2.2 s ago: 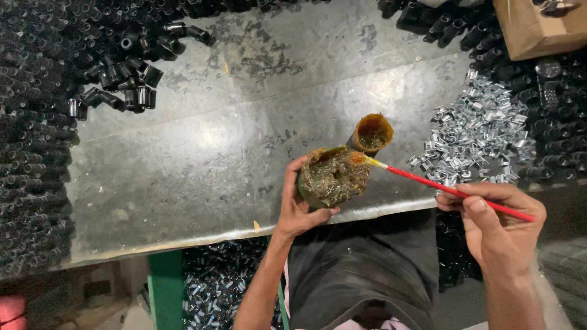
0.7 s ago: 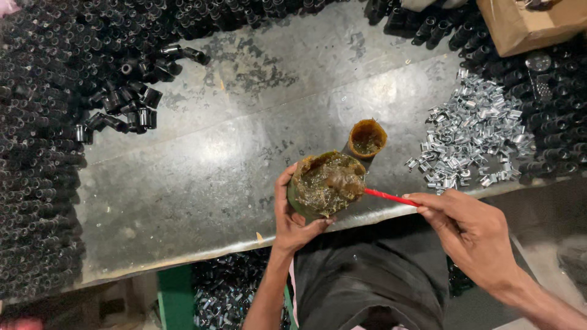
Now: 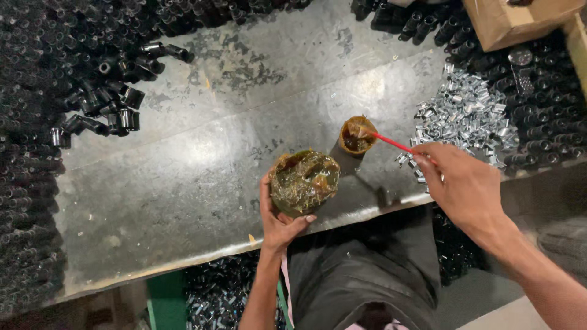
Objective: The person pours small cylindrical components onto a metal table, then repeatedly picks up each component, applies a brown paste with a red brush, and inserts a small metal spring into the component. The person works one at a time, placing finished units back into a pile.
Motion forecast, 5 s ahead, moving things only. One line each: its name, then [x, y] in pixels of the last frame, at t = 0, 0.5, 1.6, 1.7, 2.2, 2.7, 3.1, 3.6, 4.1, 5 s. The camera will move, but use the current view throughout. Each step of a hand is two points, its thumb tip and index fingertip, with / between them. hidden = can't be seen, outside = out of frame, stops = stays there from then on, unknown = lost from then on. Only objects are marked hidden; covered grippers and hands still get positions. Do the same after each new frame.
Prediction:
green grease jar: [304, 183] [308, 185] [317, 183] [319, 183] [321, 179] [321, 179] [310, 181] [313, 179] [315, 178] [323, 182]
red brush: [404, 148] [402, 150] [402, 175] [400, 177] [398, 194] [411, 178] [405, 149] [406, 154] [409, 153] [382, 185]
left hand: [312, 216]/[280, 165] [316, 218]/[281, 172] [325, 216]/[294, 166] [327, 217]/[293, 165] [331, 209]/[294, 162] [331, 212]/[295, 163] [322, 214]/[286, 167] [324, 212]/[287, 165] [326, 210]/[290, 162] [334, 210]/[296, 162]
right hand: [417, 160]/[416, 152] [409, 155]/[410, 148] [434, 188]/[423, 176] [430, 190]/[418, 174] [415, 199]/[401, 200] [432, 186]/[422, 182] [420, 152]/[413, 147] [423, 156]/[412, 172] [429, 159]/[416, 177] [402, 195]/[390, 179]

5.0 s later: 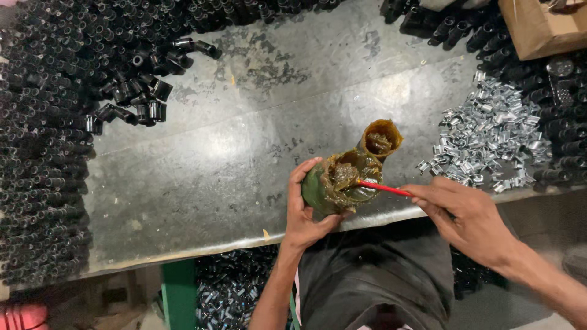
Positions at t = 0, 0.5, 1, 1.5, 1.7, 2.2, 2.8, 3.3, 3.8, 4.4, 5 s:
green grease jar: [339, 183] [335, 183] [318, 189] [319, 187] [321, 186] [327, 180] [332, 185] [335, 184] [325, 183] stops
red brush: [399, 192] [414, 191] [422, 159] [427, 153] [429, 157] [430, 166] [411, 194] [405, 189] [415, 163] [417, 168] [401, 171]
left hand: [348, 213]/[313, 162] [338, 218]/[309, 166] [326, 220]/[291, 172] [327, 220]/[294, 173] [329, 218]/[296, 171] [335, 213]/[301, 164] [338, 215]/[304, 163] [340, 210]/[301, 167] [334, 216]/[295, 169] stops
right hand: [420, 203]/[408, 186] [430, 202]/[410, 201] [437, 169]/[435, 156] [449, 164]/[444, 158] [443, 166]/[444, 158] [452, 176]/[440, 166] [448, 211]/[421, 182] [430, 200]/[416, 187] [434, 172]/[429, 165] [433, 170]/[413, 180] [420, 187]/[406, 194]

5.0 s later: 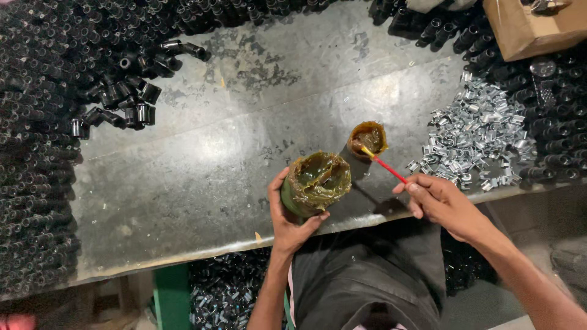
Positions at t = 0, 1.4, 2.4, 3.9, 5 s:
green grease jar: [316, 184] [329, 194] [333, 194] [307, 195] [326, 193]
red brush: [393, 171] [422, 189] [393, 203] [403, 160] [399, 204]
left hand: [325, 215]/[288, 170] [334, 221]/[297, 172] [334, 220]/[302, 174] [315, 225]/[278, 180] [331, 218]/[293, 175]
right hand: [412, 187]/[398, 194] [459, 219]/[436, 185] [413, 209]/[405, 197] [417, 173]/[419, 163] [443, 220]/[408, 193]

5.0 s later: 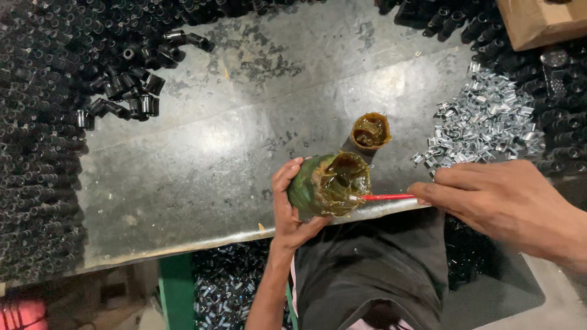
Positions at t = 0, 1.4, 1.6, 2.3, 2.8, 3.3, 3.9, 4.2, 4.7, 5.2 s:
green grease jar: [328, 185] [326, 167] [320, 169] [319, 172] [322, 170] [333, 165] [358, 171] [362, 169] [301, 166] [275, 161]
red brush: [402, 196] [406, 147] [406, 148] [393, 162] [398, 154] [411, 174] [448, 175] [480, 162] [481, 102] [417, 109]
left hand: [333, 210]/[296, 167] [340, 195]/[292, 155] [332, 201]/[290, 159] [334, 200]/[289, 160] [336, 204]/[293, 159] [346, 196]/[303, 152] [364, 205]/[329, 148] [374, 203]/[334, 149] [320, 203]/[268, 164] [300, 193]/[246, 161]
right hand: [446, 213]/[411, 186] [427, 160]/[420, 154] [421, 166]/[414, 157] [413, 183]/[409, 176] [420, 174]/[409, 176] [442, 190]/[432, 171] [474, 192]/[448, 163] [481, 142]/[475, 135] [485, 97]/[490, 90] [424, 105]/[427, 100]

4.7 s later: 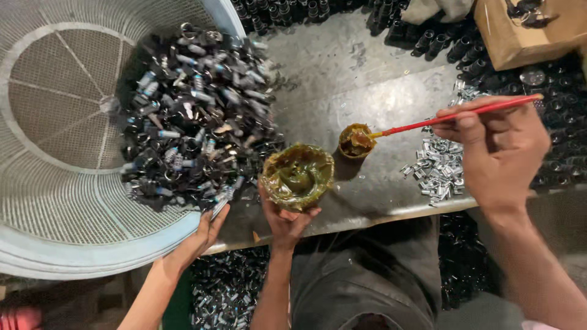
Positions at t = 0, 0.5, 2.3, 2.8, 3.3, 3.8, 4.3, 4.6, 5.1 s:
green grease jar: [297, 178] [272, 173] outside hidden hidden hidden hidden hidden hidden
red brush: [449, 117] [398, 123] stops
pile of lock cylinders with keys: [197, 119] [197, 119] [197, 119] [197, 119] [197, 119] [271, 135] [270, 145] [257, 155] [249, 155]
left hand: [315, 214]/[266, 175] [296, 204]/[244, 172] [394, 254]/[404, 211] [309, 244]/[303, 217] [280, 172]/[282, 158] [367, 86]/[374, 67] [320, 103]/[319, 93] [281, 114]/[276, 108] [318, 49]/[320, 5]
right hand: [466, 113]/[471, 106] [411, 120]/[415, 115] outside unknown

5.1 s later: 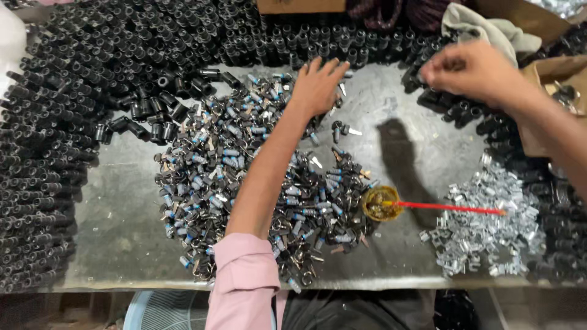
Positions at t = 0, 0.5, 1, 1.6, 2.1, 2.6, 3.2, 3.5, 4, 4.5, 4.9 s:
light blue plastic mesh basket: [179, 313] [179, 313] [179, 313] [179, 313] [179, 313] [179, 313] [179, 313] [179, 313] [179, 313] outside outside
pile of lock cylinders with keys: [257, 179] [264, 185] [270, 182] [263, 198] [273, 194] [270, 198] [266, 184] [268, 172] [264, 172] stops
left hand: [346, 91]/[357, 51] [311, 108]/[302, 107] [287, 89]/[287, 74] [270, 131]/[261, 127] [231, 92]/[226, 87] [244, 93]/[239, 95] [242, 229]/[195, 217] [269, 208]/[227, 206] [177, 272]/[151, 275] outside outside

